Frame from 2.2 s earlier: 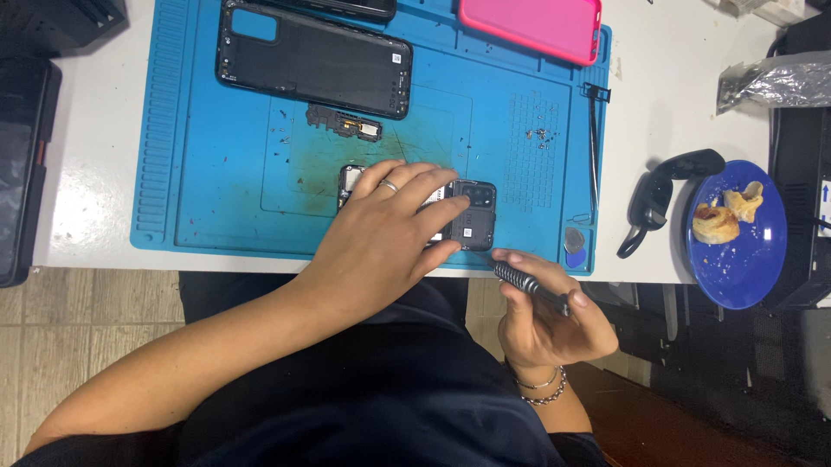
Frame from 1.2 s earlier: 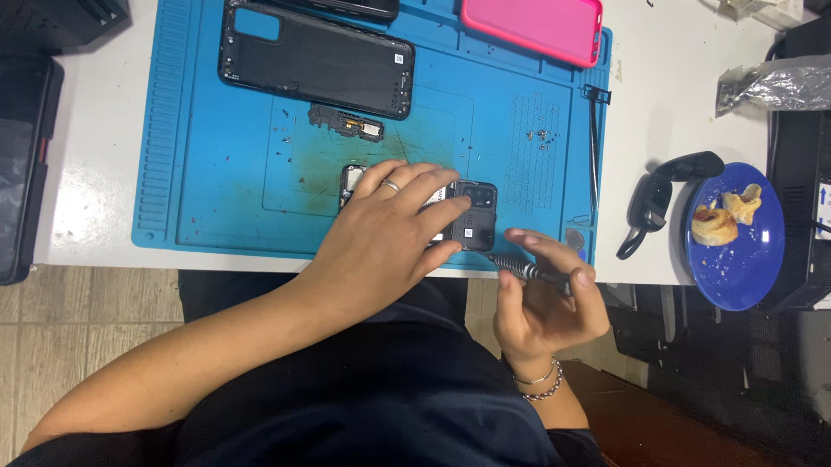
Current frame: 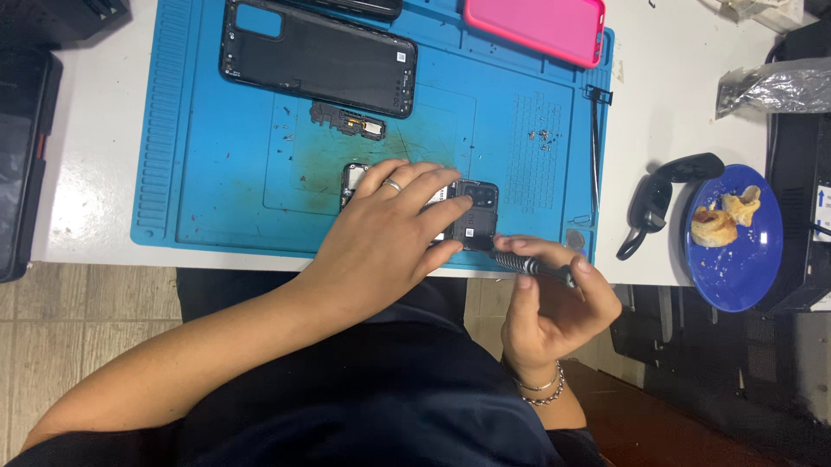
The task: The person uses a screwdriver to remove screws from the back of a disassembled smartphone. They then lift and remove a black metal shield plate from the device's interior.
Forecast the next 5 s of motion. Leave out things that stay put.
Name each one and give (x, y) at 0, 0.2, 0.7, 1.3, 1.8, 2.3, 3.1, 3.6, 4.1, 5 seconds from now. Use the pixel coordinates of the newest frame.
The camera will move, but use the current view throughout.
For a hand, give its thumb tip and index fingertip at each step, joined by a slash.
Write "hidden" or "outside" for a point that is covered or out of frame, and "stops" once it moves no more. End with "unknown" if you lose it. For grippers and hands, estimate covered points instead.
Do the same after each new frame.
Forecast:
metal precision screwdriver: (527, 265) (529, 263) (528, 260) (527, 266) (521, 276) (522, 274) (527, 268) (505, 220) (486, 188) (514, 319)
right hand: (528, 272)/(578, 266) (509, 263)/(581, 265) (514, 264)/(579, 256) (494, 266)/(582, 269) (515, 276)/(569, 286) (486, 267)/(568, 279) (507, 266)/(576, 272) (488, 233)/(529, 182) (475, 204)/(501, 130) (482, 302)/(550, 345)

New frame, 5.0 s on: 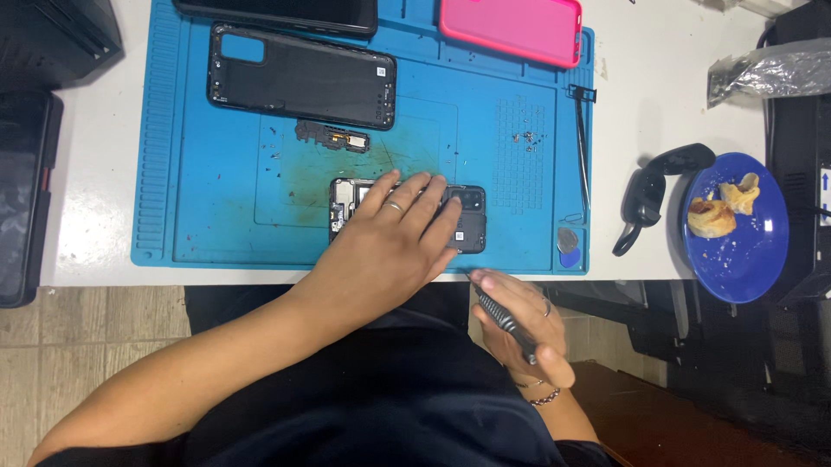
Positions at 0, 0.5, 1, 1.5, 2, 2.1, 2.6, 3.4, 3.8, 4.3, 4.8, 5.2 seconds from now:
metal precision screwdriver: (503, 319) (477, 319) (465, 317) (432, 305) (431, 306) (431, 306) (435, 298) (519, 289) (515, 265) (534, 260) (507, 316) (503, 315)
left hand: (460, 252)/(454, 203) (460, 251)/(456, 205) (458, 252)/(455, 207) (458, 253)/(455, 206) (455, 253)/(457, 205) (454, 251)/(455, 206) (453, 252)/(454, 206) (436, 252)/(461, 198) (436, 252)/(460, 191) (444, 256)/(456, 193) (450, 250)/(446, 203) (450, 251)/(441, 205)
right hand: (473, 304)/(537, 343) (458, 312)/(483, 326) (468, 310)/(468, 320) (422, 301)/(407, 297) (422, 291)/(407, 295) (425, 290)/(411, 293) (426, 294)/(412, 289) (503, 265)/(509, 264) (500, 250)/(511, 237) (518, 252)/(530, 232) (485, 317)/(509, 316) (484, 318)/(506, 318)

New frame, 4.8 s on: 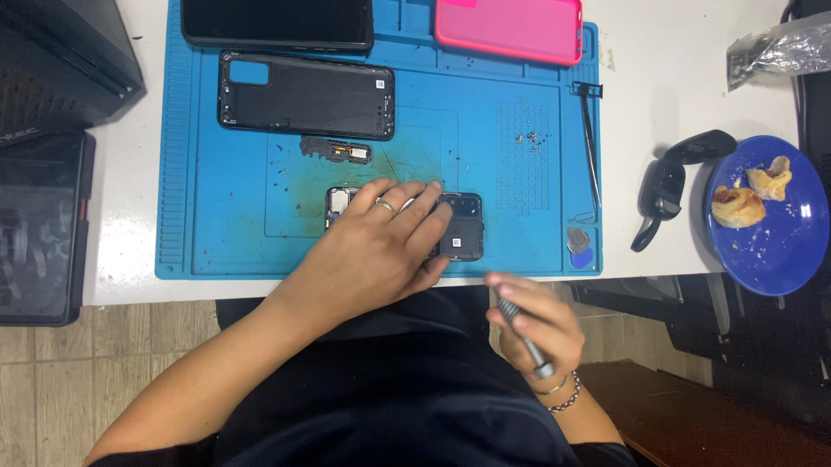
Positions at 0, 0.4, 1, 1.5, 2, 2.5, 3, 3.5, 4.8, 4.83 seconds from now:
metal precision screwdriver: (513, 319) (509, 318) (510, 316) (520, 311) (533, 304) (545, 278) (497, 176) (485, 174) stops
black metal shield plate: (464, 227) (464, 227) (467, 214) (476, 191) (468, 146) (465, 148) (457, 152) stops
left hand: (451, 255)/(445, 209) (451, 256)/(441, 212) (455, 237)/(448, 217) (446, 174)/(437, 197) (439, 103)/(441, 135) (451, 103)/(448, 131) (444, 109)/(442, 140) (434, 106)/(435, 139) stops
right hand: (492, 320)/(513, 319) (491, 321)/(511, 321) (486, 312)/(507, 314) (498, 310)/(519, 313) (509, 299)/(535, 298) (524, 278)/(555, 272) (496, 181)/(497, 168) (485, 181)/(486, 170) stops

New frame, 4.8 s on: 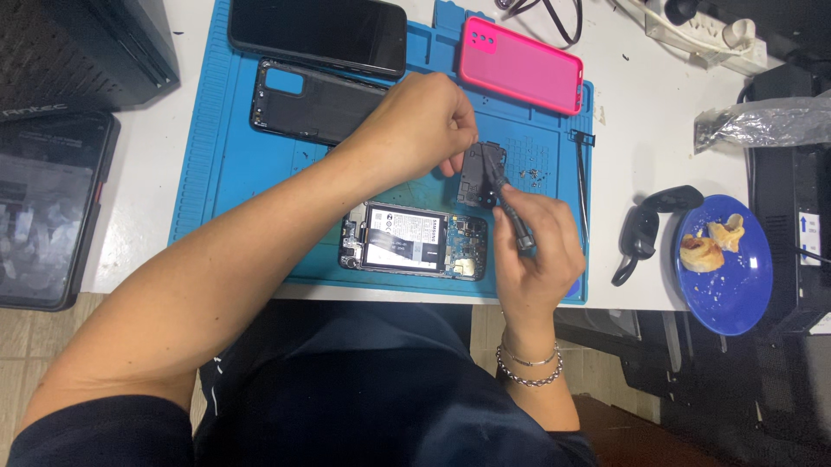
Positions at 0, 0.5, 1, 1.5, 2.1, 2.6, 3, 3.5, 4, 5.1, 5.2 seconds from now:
metal precision screwdriver: (504, 197) (505, 196) (507, 198) (572, 218) (574, 220) (577, 221) (578, 223) (582, 223) (578, 223) (585, 225) (593, 225)
black metal shield plate: (480, 175) (481, 177) (479, 178) (500, 150) (471, 133) (507, 142) (498, 113) (497, 143) stops
left hand: (462, 136)/(463, 163) (461, 137)/(462, 165) (461, 138)/(462, 165) (477, 130)/(481, 135) (510, 133)/(513, 152) (487, 105)/(499, 111) (484, 76)/(494, 87) (487, 118)/(492, 111) (451, 164)/(456, 170) (421, 243)/(426, 228) (426, 275)/(434, 213)
right hand: (504, 205)/(507, 195) (504, 205)/(507, 196) (506, 206)/(509, 195) (566, 230)/(584, 216) (569, 230)/(585, 219) (574, 236)/(592, 223) (576, 236)/(592, 224) (580, 239)/(596, 225) (574, 234)/(589, 225) (587, 238)/(600, 220) (601, 236)/(606, 218)

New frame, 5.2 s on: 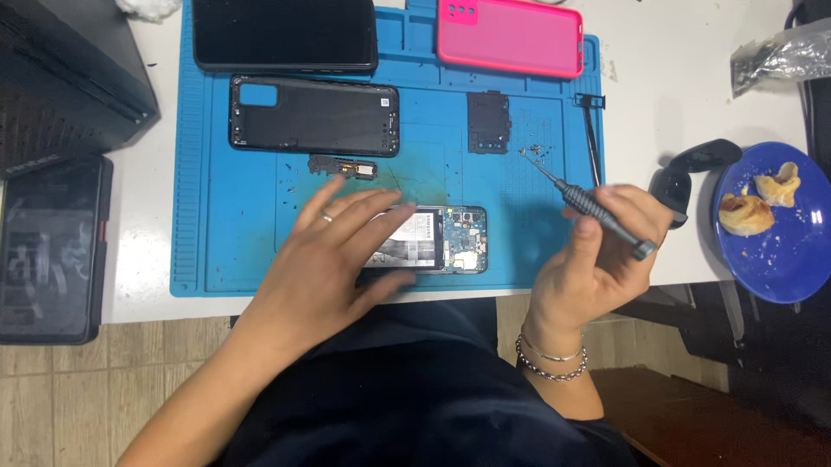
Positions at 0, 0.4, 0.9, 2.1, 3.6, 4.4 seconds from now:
metal precision screwdriver: (588, 206) (533, 186) (517, 185) (502, 182) (502, 179) (489, 181)
left hand: (414, 278)/(413, 212) (403, 279)/(403, 207) (399, 279)/(398, 210) stops
right hand: (596, 219)/(603, 196) (522, 193)/(582, 161) (506, 192)/(562, 160) (500, 189)/(541, 158) (487, 193)/(538, 153) (479, 196)/(516, 158)

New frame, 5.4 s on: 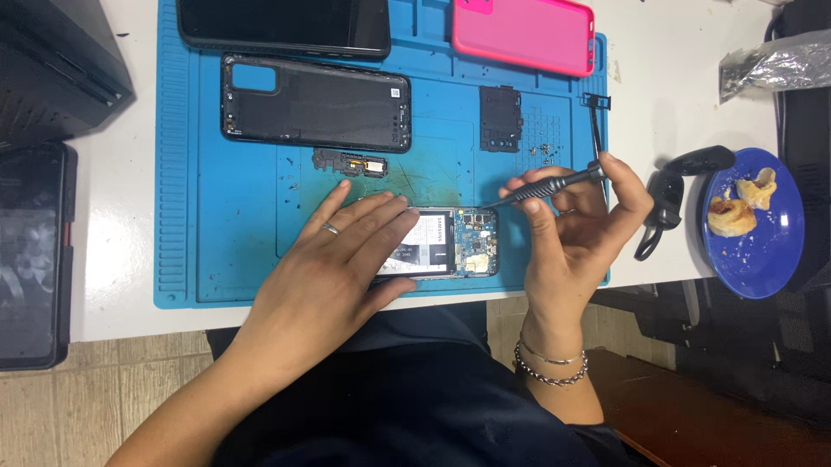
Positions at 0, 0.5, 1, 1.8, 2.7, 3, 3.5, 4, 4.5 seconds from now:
metal precision screwdriver: (545, 187) (540, 191) (533, 194) (528, 181) (533, 189) (528, 196) (528, 192) (525, 194) (535, 178)
right hand: (529, 193)/(599, 164) (526, 199)/(591, 171) (522, 206)/(575, 176) (508, 195)/(568, 152) (516, 203)/(580, 166) (523, 209)/(572, 181) (503, 194)/(574, 173) (529, 198)/(566, 175) (518, 187)/(588, 145)

